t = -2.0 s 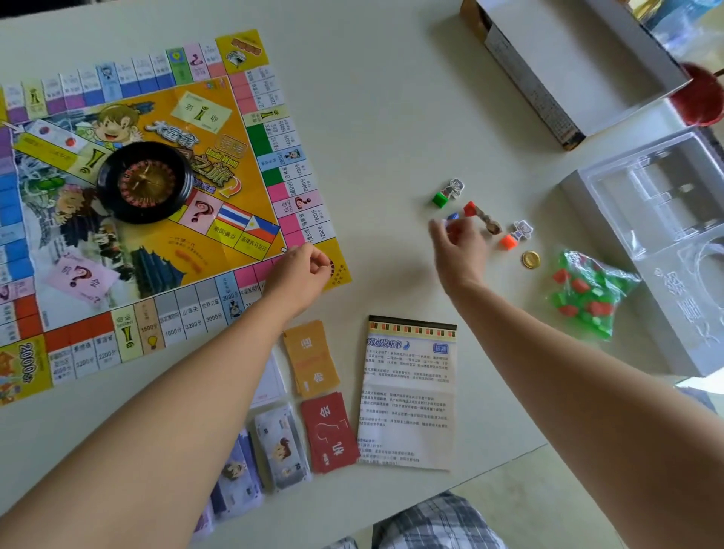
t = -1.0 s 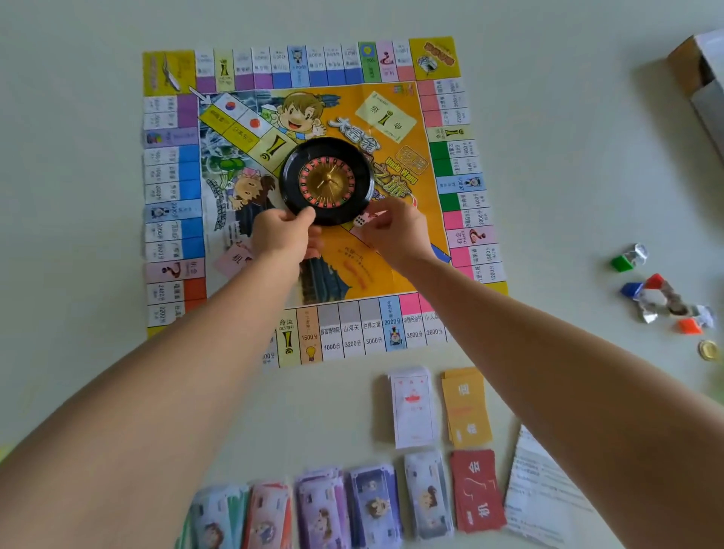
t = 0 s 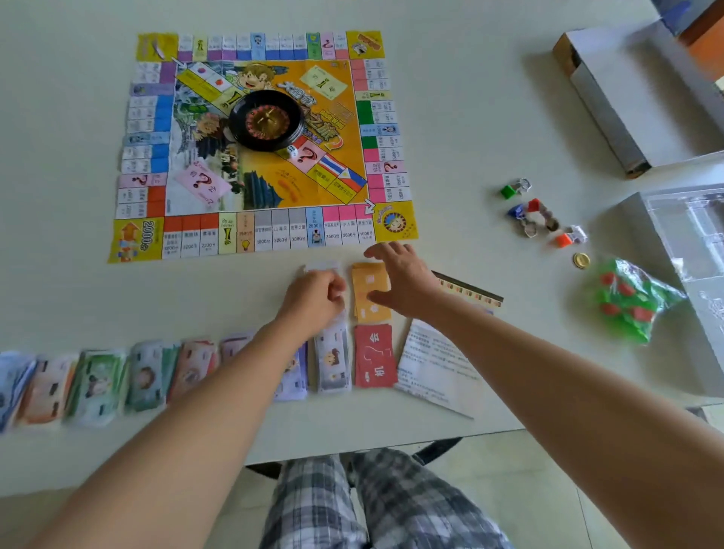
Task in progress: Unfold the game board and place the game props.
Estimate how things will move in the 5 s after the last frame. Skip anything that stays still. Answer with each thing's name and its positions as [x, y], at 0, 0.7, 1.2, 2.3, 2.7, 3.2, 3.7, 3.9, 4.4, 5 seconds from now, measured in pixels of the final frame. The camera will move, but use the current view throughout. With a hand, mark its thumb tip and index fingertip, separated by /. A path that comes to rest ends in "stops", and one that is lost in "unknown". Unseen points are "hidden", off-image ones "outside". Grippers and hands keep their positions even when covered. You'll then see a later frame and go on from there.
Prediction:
orange card deck: [370, 292] [369, 294] [370, 295] [407, 254] [414, 267] [397, 269] [384, 267] [382, 274] [369, 254] [253, 237]
left hand: [337, 297]/[343, 290] [337, 301]/[344, 292] [345, 298]/[349, 257] [358, 294]/[362, 253] [381, 286]/[367, 242] [385, 287]/[380, 248] [367, 270]/[375, 264] [362, 283]/[369, 263] [358, 259]/[357, 255] [229, 225]/[231, 222]
right hand: [368, 294]/[368, 254] [365, 308]/[370, 257] [366, 307]/[368, 255] [402, 273]/[407, 255] [413, 287]/[419, 262] [398, 286]/[399, 275] [396, 268]/[393, 250] [400, 276]/[392, 261] [380, 252]/[385, 259] [254, 256]/[246, 217]

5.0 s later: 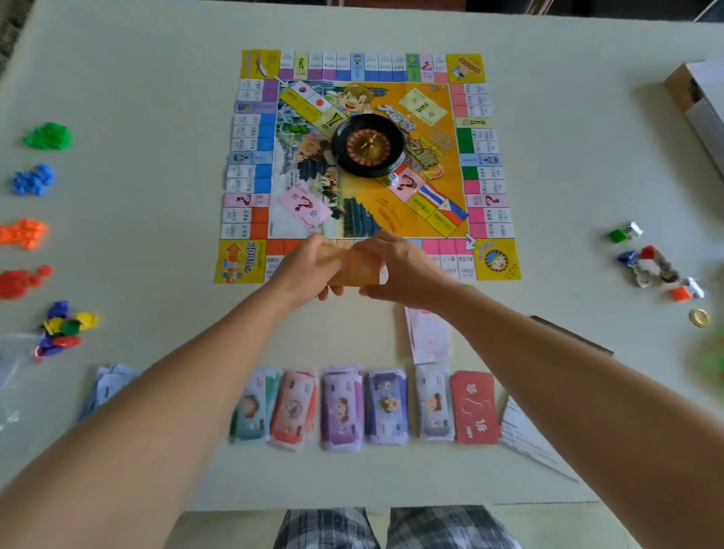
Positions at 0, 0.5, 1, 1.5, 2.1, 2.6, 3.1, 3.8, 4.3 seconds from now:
orange card deck: [358, 267] [347, 217] [416, 122] [423, 112] [422, 105] stops
red card deck: [474, 406] [474, 406] [474, 406] [474, 406] [474, 406] [474, 406] [466, 402] [473, 400] [494, 392]
left hand: [340, 256]/[341, 253] [325, 197]/[322, 198] [387, 103]/[390, 96] [407, 107]/[419, 96] [407, 119]/[414, 102] [438, 268]/[442, 263] [440, 414]/[436, 404] [435, 409]/[432, 413] [479, 398]/[483, 362]
right hand: [362, 289]/[356, 248] [366, 218]/[368, 207] [436, 119]/[445, 115] [435, 115]/[441, 104] [440, 119]/[442, 101] [466, 267]/[451, 261] [469, 417]/[472, 363] [471, 422]/[484, 393] [491, 414]/[499, 387]

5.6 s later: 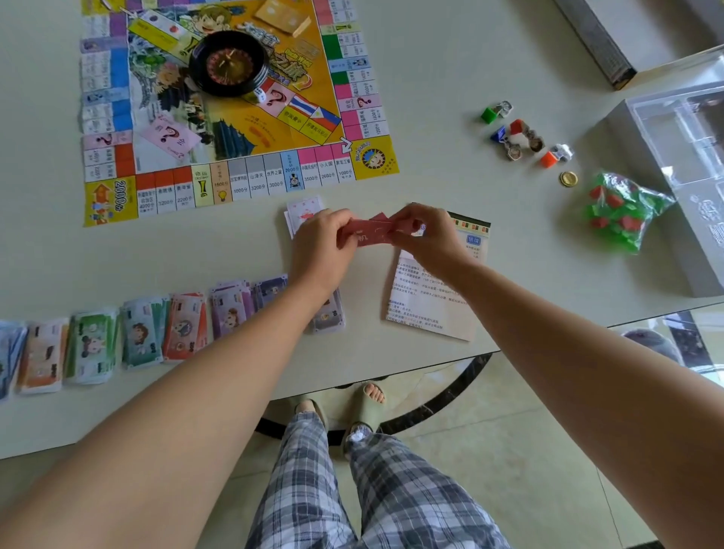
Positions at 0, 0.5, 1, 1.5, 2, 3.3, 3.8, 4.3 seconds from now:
red card deck: [376, 230] [375, 233] [376, 217] [311, 213] [201, 182] [158, 151] [162, 127] [154, 125]
left hand: [356, 234]/[361, 229] [352, 243]/[364, 227] [372, 219]/[367, 221] [291, 195]/[322, 223] [197, 168]/[220, 193] [145, 142]/[147, 146] [144, 137]/[156, 131] [152, 145]/[159, 134]
right hand: [389, 237]/[386, 228] [383, 236]/[376, 226] [381, 222]/[375, 206] [316, 213]/[304, 186] [185, 227]/[204, 142] [183, 153]/[185, 146] [189, 135]/[190, 129] [182, 144]/[175, 144]

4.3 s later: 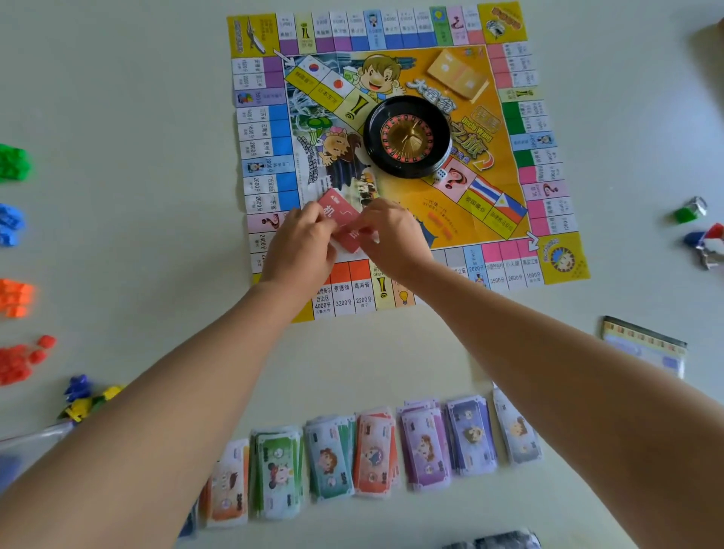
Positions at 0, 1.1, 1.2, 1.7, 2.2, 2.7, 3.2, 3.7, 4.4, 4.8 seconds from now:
white card deck: [506, 359] [506, 359] [502, 339] [515, 338] [448, 324] [449, 337] [495, 339] [511, 344] [490, 336] [495, 340]
left hand: [332, 238]/[333, 221] [464, 339]/[461, 329] [466, 338]/[463, 326] [493, 328]/[491, 342] [432, 300]/[429, 299] [437, 315]/[438, 309] [474, 321]/[475, 317] [509, 334]/[481, 317] [467, 340]/[465, 321] [491, 335]/[473, 331]
right hand: [359, 234]/[349, 232] [469, 362]/[512, 323] [479, 359]/[515, 321] [490, 356]/[512, 319] [499, 359]/[504, 300] [500, 354]/[507, 314] [493, 366]/[511, 265] [502, 354]/[510, 258] [494, 341]/[489, 325] [499, 345]/[492, 331]

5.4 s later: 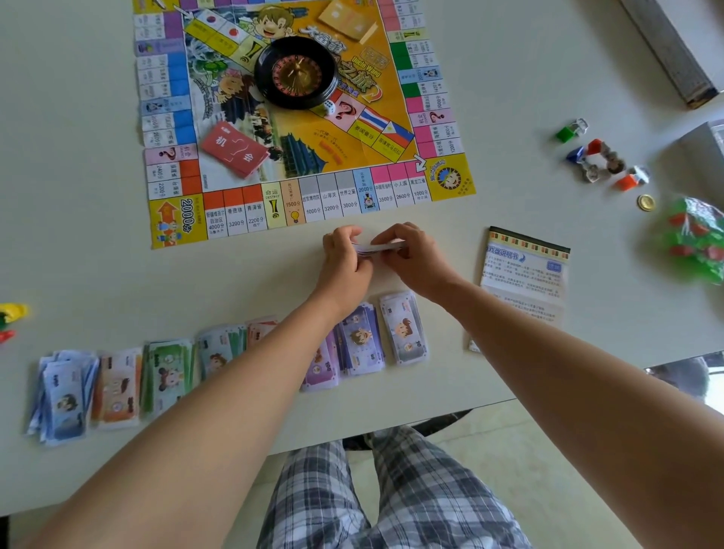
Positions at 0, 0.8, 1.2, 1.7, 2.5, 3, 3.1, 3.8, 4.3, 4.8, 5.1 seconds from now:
white card deck: [378, 247] [290, 183] [254, 107] [248, 41] [249, 58] [243, 48] stops
left hand: [363, 257]/[359, 231] [272, 172]/[263, 168] [228, 91]/[223, 96] [219, 42]/[203, 19] [231, 66]/[232, 52] [287, 142]/[296, 143] [311, 185]/[321, 188] [384, 323]/[377, 293] [393, 330]/[380, 289] stops
right hand: [389, 252]/[376, 245] [295, 182]/[300, 178] [265, 96]/[275, 94] [257, 18]/[258, 12] [256, 28]/[252, 33] [310, 104]/[293, 107] [335, 150]/[320, 152] [403, 340]/[399, 279] [400, 340]/[406, 279] stops

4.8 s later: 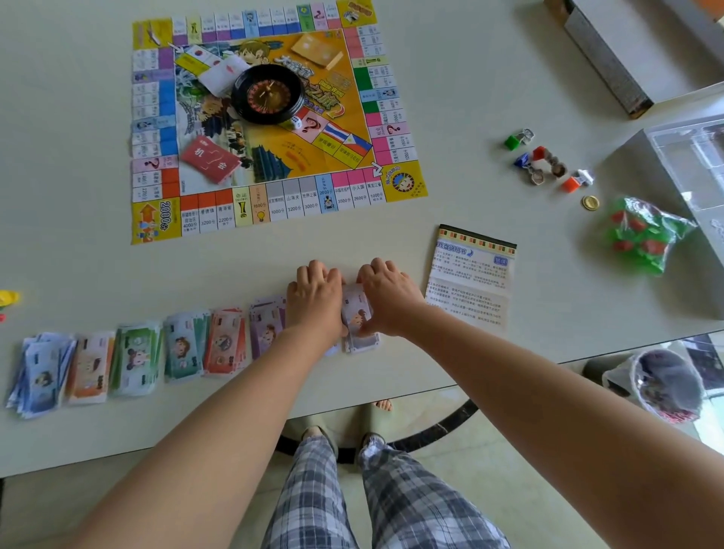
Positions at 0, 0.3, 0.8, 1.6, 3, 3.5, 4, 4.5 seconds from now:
character pawn with green base: [518, 139] [518, 139] [518, 139] [518, 139] [518, 139] [528, 135] [509, 147] [383, 164]
character pawn with blue base: [528, 169] [528, 169] [528, 169] [528, 169] hidden [545, 132] [509, 137] [388, 169]
character pawn with red base: [549, 161] [549, 161] [549, 161] [549, 161] [642, 141] [605, 139] [586, 140] [440, 152]
character pawn with orange base: [577, 181] [577, 181] [577, 181] [577, 181] [577, 181] [573, 144] [551, 140] [413, 153]
left hand: [345, 319]/[338, 279] [345, 319]/[338, 278] [350, 315]/[342, 290] [476, 185]/[480, 186] [580, 175]/[557, 173] [570, 133]/[541, 126] [528, 150]/[510, 144] [418, 176]/[406, 163]
right hand: [351, 328]/[361, 275] [352, 329]/[359, 273] [355, 331]/[365, 291] [547, 175]/[548, 163] [634, 136]/[635, 141] [579, 140]/[583, 145] [559, 134]/[561, 141] [413, 148]/[413, 156]

